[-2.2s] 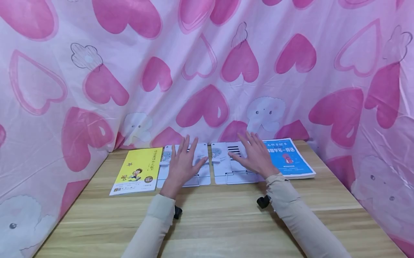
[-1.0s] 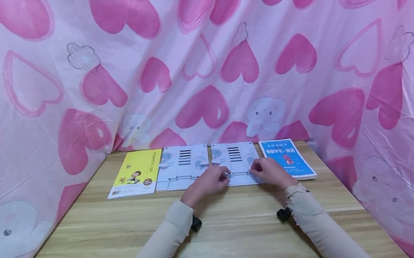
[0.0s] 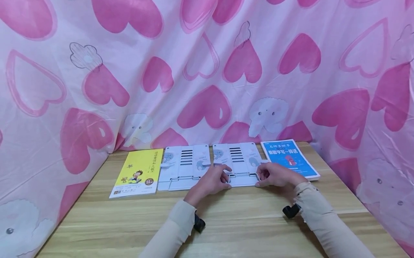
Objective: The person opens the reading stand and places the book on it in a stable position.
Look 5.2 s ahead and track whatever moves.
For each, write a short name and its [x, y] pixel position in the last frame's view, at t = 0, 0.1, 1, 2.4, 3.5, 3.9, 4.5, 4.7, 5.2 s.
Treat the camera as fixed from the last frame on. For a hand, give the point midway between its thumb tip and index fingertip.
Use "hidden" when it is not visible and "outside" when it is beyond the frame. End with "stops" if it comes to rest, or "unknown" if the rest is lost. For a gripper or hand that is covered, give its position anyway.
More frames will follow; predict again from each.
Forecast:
left hand: [233, 181] [232, 181] [231, 186] [219, 166] [222, 172] [223, 172] [217, 159] stops
right hand: [259, 184] [259, 184] [260, 185] [259, 159] [257, 158] [255, 159] [264, 150] stops

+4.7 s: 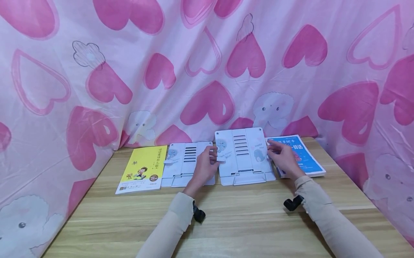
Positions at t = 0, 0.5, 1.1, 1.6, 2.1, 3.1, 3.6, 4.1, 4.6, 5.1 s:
left hand: [220, 156] [219, 154] [221, 151] [222, 152] [221, 151] [221, 150] [217, 148] [218, 144] [218, 138] [229, 143]
right hand: [269, 146] [270, 145] [270, 143] [271, 143] [272, 145] [273, 149] [272, 158] [265, 165] [259, 169] [253, 172]

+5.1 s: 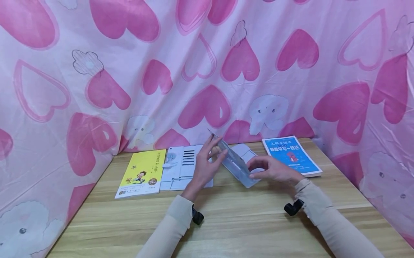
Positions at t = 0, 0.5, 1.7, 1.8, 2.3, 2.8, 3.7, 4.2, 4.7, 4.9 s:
light blue folding reading stand: [235, 162] [234, 163] [231, 162] [230, 161] [230, 159] [227, 157] [235, 160] [239, 159] stops
left hand: [225, 145] [229, 148] [225, 149] [226, 150] [223, 151] [211, 146] [232, 156] [238, 164] [237, 165] [231, 161]
right hand: [250, 173] [244, 175] [247, 175] [246, 176] [249, 179] [248, 171] [246, 169] [246, 169] [246, 168] [245, 164]

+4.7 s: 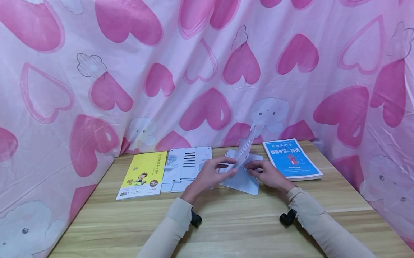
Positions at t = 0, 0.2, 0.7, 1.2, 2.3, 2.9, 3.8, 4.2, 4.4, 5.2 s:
left hand: [238, 167] [232, 163] [225, 165] [224, 166] [225, 168] [223, 164] stops
right hand: [247, 170] [246, 167] [233, 171] [234, 171] [255, 171] [263, 169] [261, 170] [266, 166] [268, 166] [274, 167]

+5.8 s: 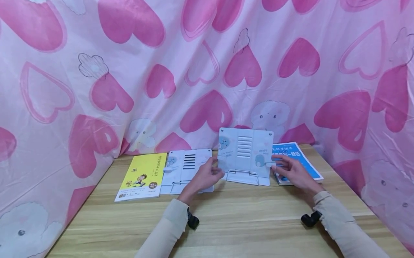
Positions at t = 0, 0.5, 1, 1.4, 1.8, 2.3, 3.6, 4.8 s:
left hand: [222, 165] [222, 166] [222, 166] [222, 167] [222, 165] [238, 167] [285, 184] [295, 179]
right hand: [273, 162] [272, 163] [272, 161] [273, 158] [273, 157] [309, 155] [311, 163] [318, 163]

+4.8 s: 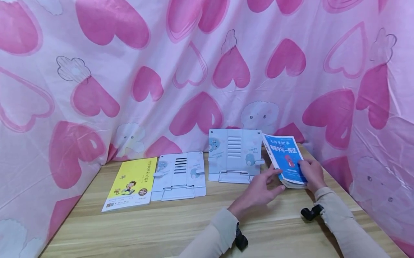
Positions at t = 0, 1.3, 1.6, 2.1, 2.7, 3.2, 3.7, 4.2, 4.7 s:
blue book with white border: [286, 160] [264, 138] [252, 140] [237, 143] [237, 143] [234, 143] [235, 148] [236, 152] [235, 152]
left hand: [287, 179] [246, 160] [232, 157] [216, 159] stops
right hand: [308, 161] [288, 144] [275, 147] [258, 154] [258, 154] [256, 154] [257, 157] stops

